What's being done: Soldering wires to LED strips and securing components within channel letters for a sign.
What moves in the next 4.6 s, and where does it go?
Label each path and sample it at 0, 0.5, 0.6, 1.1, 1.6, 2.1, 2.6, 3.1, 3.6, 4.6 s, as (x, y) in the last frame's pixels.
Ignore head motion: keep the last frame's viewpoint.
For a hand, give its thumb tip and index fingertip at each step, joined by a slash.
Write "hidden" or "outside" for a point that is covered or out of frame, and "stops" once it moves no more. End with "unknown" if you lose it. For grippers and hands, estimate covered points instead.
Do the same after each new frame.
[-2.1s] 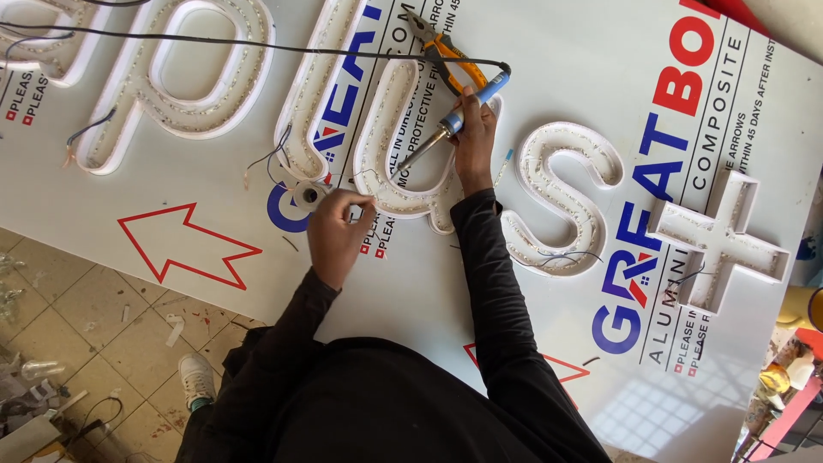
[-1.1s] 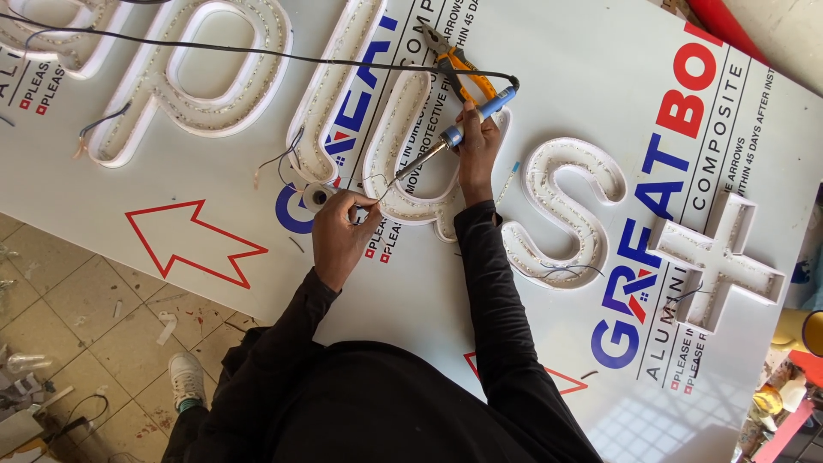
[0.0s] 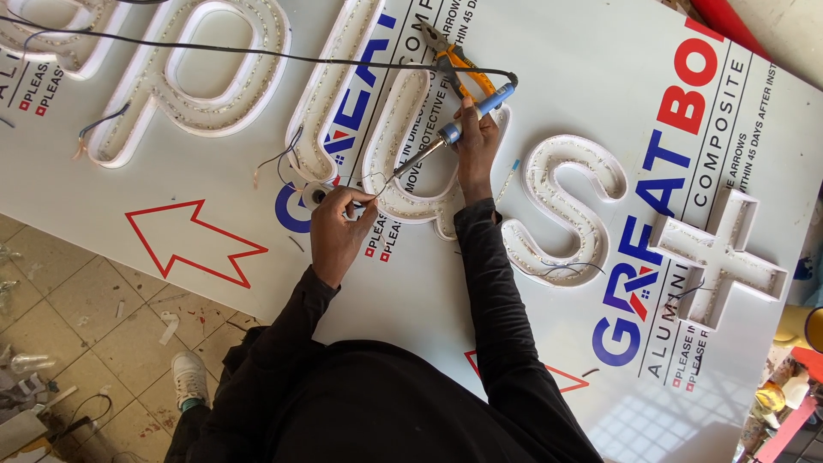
blue-handled soldering iron: (450, 132) (469, 140) (477, 144) (479, 116) (490, 122) (499, 117) (501, 118) (499, 115) (504, 114) (298, 95)
thin dark red wire: (372, 199) (393, 216) (396, 223) (392, 245) (415, 247) (412, 254) (413, 255) (434, 217) (281, 155) hidden
left hand: (374, 203)/(372, 197) (391, 222)/(390, 215) (393, 230)/(393, 220) (401, 236)/(397, 233) (427, 237)/(423, 235) (421, 235)/(419, 226) (414, 232)/(405, 224) (435, 226)/(433, 224) (277, 163)/(275, 162) outside
right hand: (469, 97)/(455, 119) (478, 99)/(473, 124) (480, 102)/(480, 125) (484, 71)/(480, 100) (486, 81)/(490, 104) (503, 75)/(504, 99) (505, 75)/(503, 99) (504, 74)/(510, 100) (507, 68)/(499, 97) (325, 80)/(305, 113)

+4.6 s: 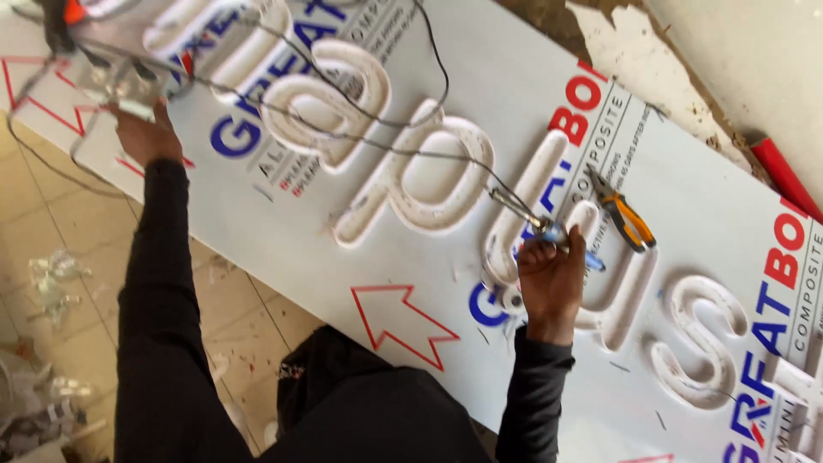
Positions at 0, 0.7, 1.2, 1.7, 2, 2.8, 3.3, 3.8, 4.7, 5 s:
blue-handled soldering iron: (550, 231) (549, 218) (592, 229) (599, 226) (640, 247) (687, 273) (693, 268) (690, 263) (685, 261) (682, 265)
gray power socket box: (118, 80) (134, 85) (160, 123) (369, 209) (439, 252) (414, 258) stops
thin dark red wire: hidden hidden hidden hidden hidden (440, 324) (631, 312) (619, 316) (614, 302) (625, 303)
left hand: (154, 91)/(104, 98) (190, 104)/(78, 80) (184, 130)/(128, 109) (390, 249)/(348, 188) (447, 292)/(433, 240) (445, 336)/(437, 340) (620, 330)/(624, 324) (614, 332)/(614, 327) (613, 316)/(611, 314) (623, 308)/(621, 311)
right hand: (576, 225)/(561, 249) (575, 215)/(558, 237) (620, 222)/(603, 257) (629, 215)/(608, 230) (662, 234)/(649, 255) (699, 249)/(692, 261) (712, 246)/(707, 262) (710, 245)/(701, 260) (700, 245)/(699, 261) (693, 247)/(698, 264)

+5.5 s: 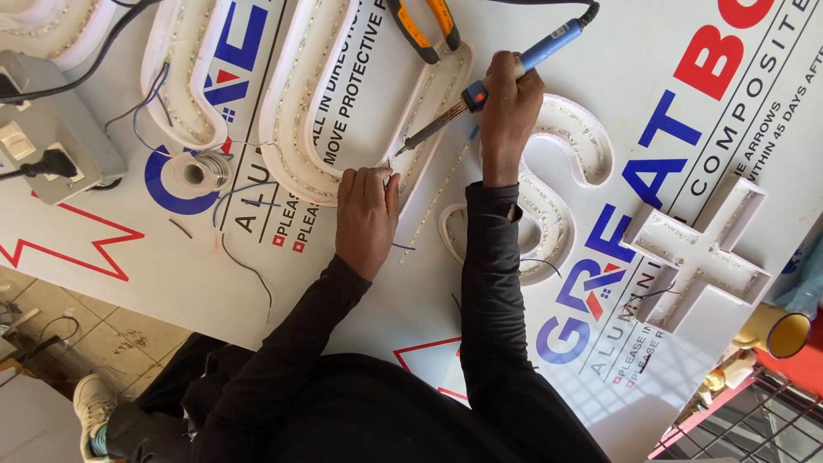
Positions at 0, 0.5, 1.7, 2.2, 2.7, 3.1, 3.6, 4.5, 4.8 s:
thin dark red wire: (388, 166) (395, 170) (392, 166) (391, 164) (392, 163) (391, 162) (394, 164) (360, 182) (360, 182)
thin blue wire: (231, 192) (231, 192) (231, 192) (231, 192) (231, 192) (231, 192) (231, 192) (260, 182) (265, 185)
left hand: (399, 176)/(391, 176) (396, 178)/(391, 179) (389, 174)/(389, 170) (389, 173)/(389, 166) (389, 174)/(389, 166) (390, 173)/(389, 165) (392, 178)/(391, 171) (266, 192)/(267, 186) (270, 196)/(266, 197)

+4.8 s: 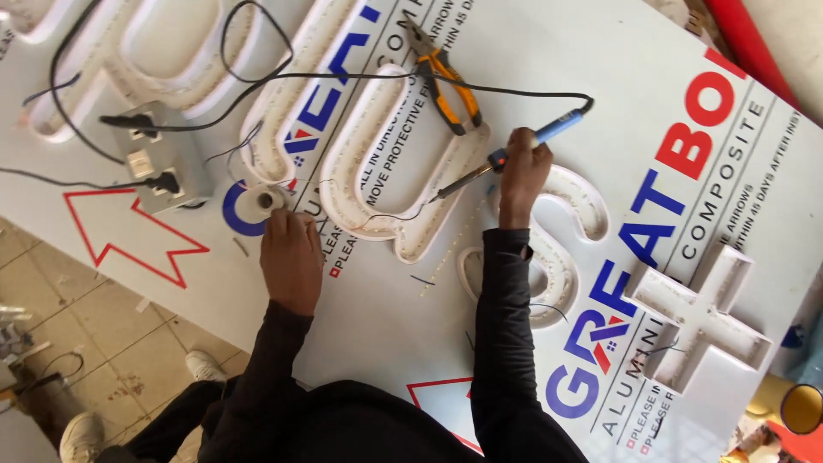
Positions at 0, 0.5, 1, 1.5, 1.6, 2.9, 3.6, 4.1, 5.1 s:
thin blue wire: (312, 216) (314, 221) (416, 262) (421, 225) (425, 218) (422, 227) stops
left hand: (314, 227)/(311, 227) (313, 225)/(313, 225) (432, 262)/(430, 258) (428, 236)/(425, 237) (431, 232)/(426, 230) (427, 224)/(422, 222) stops

